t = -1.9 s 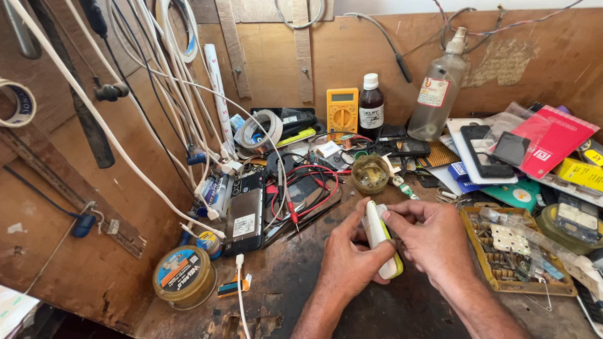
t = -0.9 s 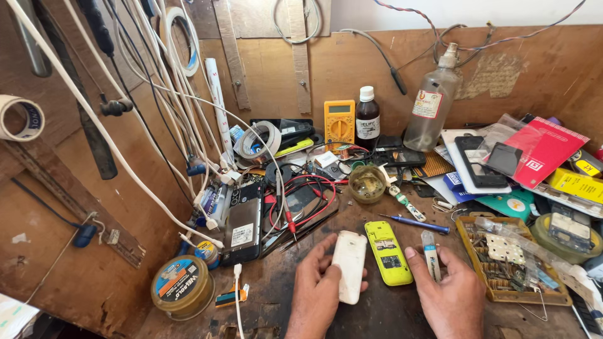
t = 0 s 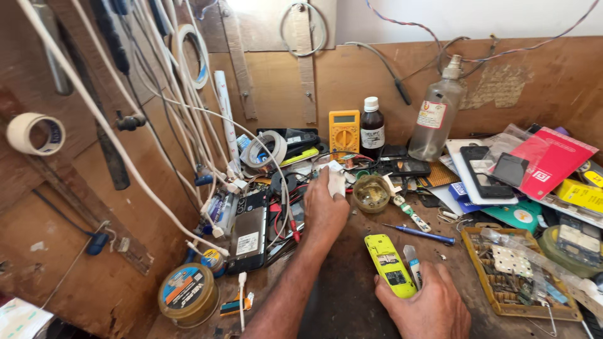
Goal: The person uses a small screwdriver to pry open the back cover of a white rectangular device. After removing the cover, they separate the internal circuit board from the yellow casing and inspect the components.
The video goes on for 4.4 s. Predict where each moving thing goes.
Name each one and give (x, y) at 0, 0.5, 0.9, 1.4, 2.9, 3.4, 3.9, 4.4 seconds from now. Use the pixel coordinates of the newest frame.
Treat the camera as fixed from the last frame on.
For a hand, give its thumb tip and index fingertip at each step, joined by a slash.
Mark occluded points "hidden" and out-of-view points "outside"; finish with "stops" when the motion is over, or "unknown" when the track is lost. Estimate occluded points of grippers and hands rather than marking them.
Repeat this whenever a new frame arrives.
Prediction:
white phone back cover: (336, 184) (334, 198) stops
yellow phone casing: (390, 266) (389, 257) (376, 248) (379, 252) (384, 235) stops
flat metal pry tool: (414, 265) (421, 268) (418, 272) (420, 274) (411, 263) (426, 261) (415, 257) (409, 250)
left hand: (335, 193)/(324, 166) (385, 253)/(381, 236) (375, 243)/(373, 218) (374, 244)/(368, 218) (384, 230)/(366, 200) (384, 230)/(363, 201) (383, 228)/(367, 198) (377, 222)/(369, 201)
right hand: (378, 284)/(415, 278) (383, 278)/(416, 258) (387, 267)/(403, 260) (392, 271)/(404, 264) (415, 262)/(409, 266) (417, 256)/(420, 243) (404, 252)/(404, 235) (400, 247)/(401, 234)

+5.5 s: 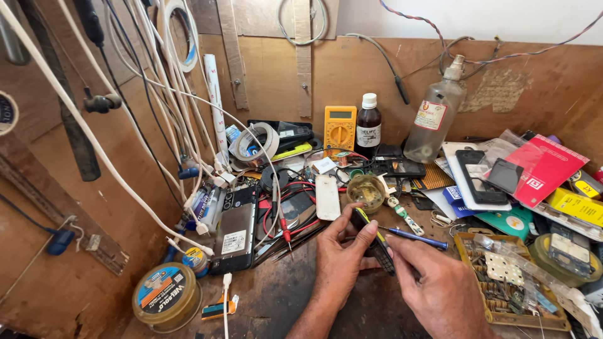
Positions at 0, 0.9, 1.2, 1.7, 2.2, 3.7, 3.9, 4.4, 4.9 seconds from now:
yellow phone casing: (377, 237) (381, 242) (379, 241) (378, 243) (381, 247) (375, 236) (376, 232) (384, 244) (364, 230)
black phone front housing with keypad: (372, 242) (376, 244) (376, 245) (375, 247) (377, 249) (371, 243) (376, 244) (378, 244) (357, 230)
flat metal pry tool: (400, 258) (400, 235) (392, 241) (389, 239) (391, 243) hidden hidden (402, 254) (401, 247)
left hand: (372, 224)/(364, 203) (368, 223)/(366, 203) (367, 223)/(367, 206) (365, 221)/(367, 206) (368, 224)/(369, 211) (369, 224)/(366, 207) (374, 227)/(364, 203) (393, 256)/(365, 202) (377, 242)/(349, 197)
right hand: (391, 256)/(392, 239) (395, 235)/(397, 231) (382, 238)/(387, 230) (381, 238)/(387, 232) (381, 238)/(382, 241) (384, 245)/(384, 231) (385, 246)/(384, 230) (387, 234)/(384, 235) (379, 254)/(384, 244)

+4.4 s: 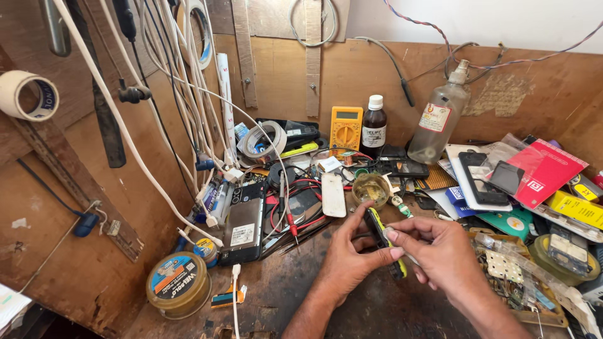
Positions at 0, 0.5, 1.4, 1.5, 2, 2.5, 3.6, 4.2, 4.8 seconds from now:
yellow phone casing: (389, 241) (370, 228) (389, 234) (390, 233) (403, 238) (386, 258) stops
blue phone circuit board with screen: hidden hidden (368, 241) (367, 242) (360, 233) (362, 226) (366, 238) (364, 237) (368, 239)
black phone front housing with keypad: (383, 242) (363, 229) hidden hidden hidden hidden hidden hidden hidden
flat metal pry tool: (406, 253) (404, 246) (426, 254) (429, 255) (440, 259) (428, 256) (398, 257) (396, 254) (398, 266)
left hand: (397, 254)/(371, 202) (382, 240)/(355, 198) (367, 247)/(354, 205) (366, 247)/(355, 206) (358, 234)/(356, 209) (368, 235)/(358, 212) (367, 246)/(351, 206) (368, 248)/(349, 202) (393, 270)/(365, 208)
right hand: (392, 233)/(388, 234) (384, 252)/(388, 243) (404, 244)/(394, 244) (404, 243)/(395, 244) (422, 245)/(414, 251) (412, 252)/(424, 251) (387, 247)/(394, 233) (386, 248)/(391, 236) (393, 258)/(388, 242)

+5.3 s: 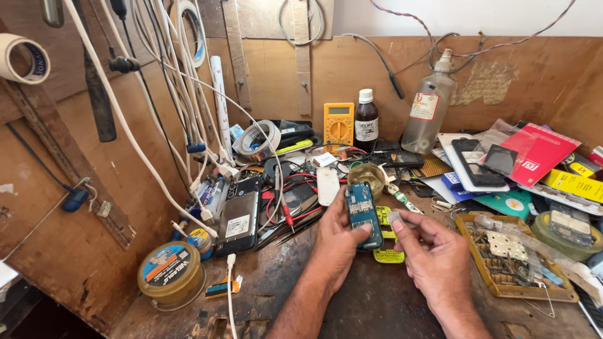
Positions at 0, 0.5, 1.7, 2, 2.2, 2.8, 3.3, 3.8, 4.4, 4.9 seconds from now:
flat metal pry tool: (404, 228) (393, 236) (392, 235) (396, 250) (397, 247) (400, 245) (399, 249) (385, 245) (389, 239) (390, 242)
left hand: (369, 230)/(349, 186) (355, 222)/(342, 186) (355, 222)/(340, 182) (376, 225)/(343, 181) (386, 234)/(354, 179) (386, 249)/(357, 183) (382, 243)/(353, 183) (364, 222)/(343, 183) stops
right hand: (396, 226)/(397, 215) (383, 231)/(387, 218) (383, 233)/(386, 222) (382, 230)/(379, 229) (386, 232)/(379, 224) (391, 232)/(383, 230) (389, 229)/(383, 227) (381, 238)/(380, 235) (384, 236)/(387, 224) (381, 238)/(384, 227)

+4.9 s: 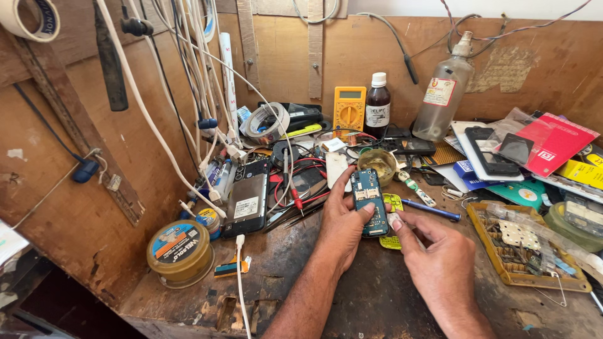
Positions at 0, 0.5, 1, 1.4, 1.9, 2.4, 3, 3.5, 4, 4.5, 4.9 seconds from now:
blue phone circuit board with screen: (368, 202) (367, 201) (368, 201) (367, 202) (368, 197) (361, 197) (353, 202) (362, 204) (373, 212) (377, 211) (401, 213)
black phone front housing with keypad: hidden hidden hidden hidden hidden (379, 197) (408, 197) (415, 219) stops
flat metal pry tool: (403, 227) (402, 224) (404, 224) (401, 225) (400, 235) (402, 228) (440, 220) (453, 220) (421, 207) (424, 202) (450, 195)
left hand: (373, 207)/(352, 167) (371, 208)/(350, 165) (372, 207)/(348, 167) (371, 207)/(347, 166) (388, 200)/(362, 167) (378, 201)/(355, 172) (342, 188)/(370, 185) (350, 185)/(377, 186) (362, 186)/(383, 193) (369, 186)/(387, 198) (416, 218)/(402, 181)
right hand: (395, 222)/(398, 212) (393, 219)/(396, 208) (396, 220)/(401, 210) (392, 219)/(397, 210) (392, 217)/(388, 217) (381, 230)/(387, 211) (414, 218)/(422, 206) (426, 212)/(436, 215) (420, 201)/(417, 199) (425, 185)/(411, 189) (417, 192)/(419, 204)

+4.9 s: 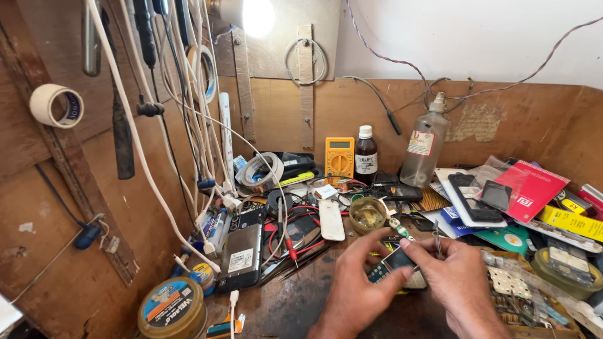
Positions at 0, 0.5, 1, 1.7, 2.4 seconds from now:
blue phone circuit board with screen: (393, 264) (381, 252) (385, 263) (390, 270) (388, 272)
flat metal pry tool: (438, 244) (414, 239) (406, 243) (405, 249) (404, 250)
left hand: (407, 270)/(391, 233) (373, 238)/(377, 217) (375, 246)/(383, 223) (383, 255)/(388, 230) (384, 256)/(391, 232)
right hand: (406, 241)/(410, 252) (430, 230)/(406, 240) (401, 246)/(401, 232) (389, 241)/(389, 229) (389, 244)/(387, 229)

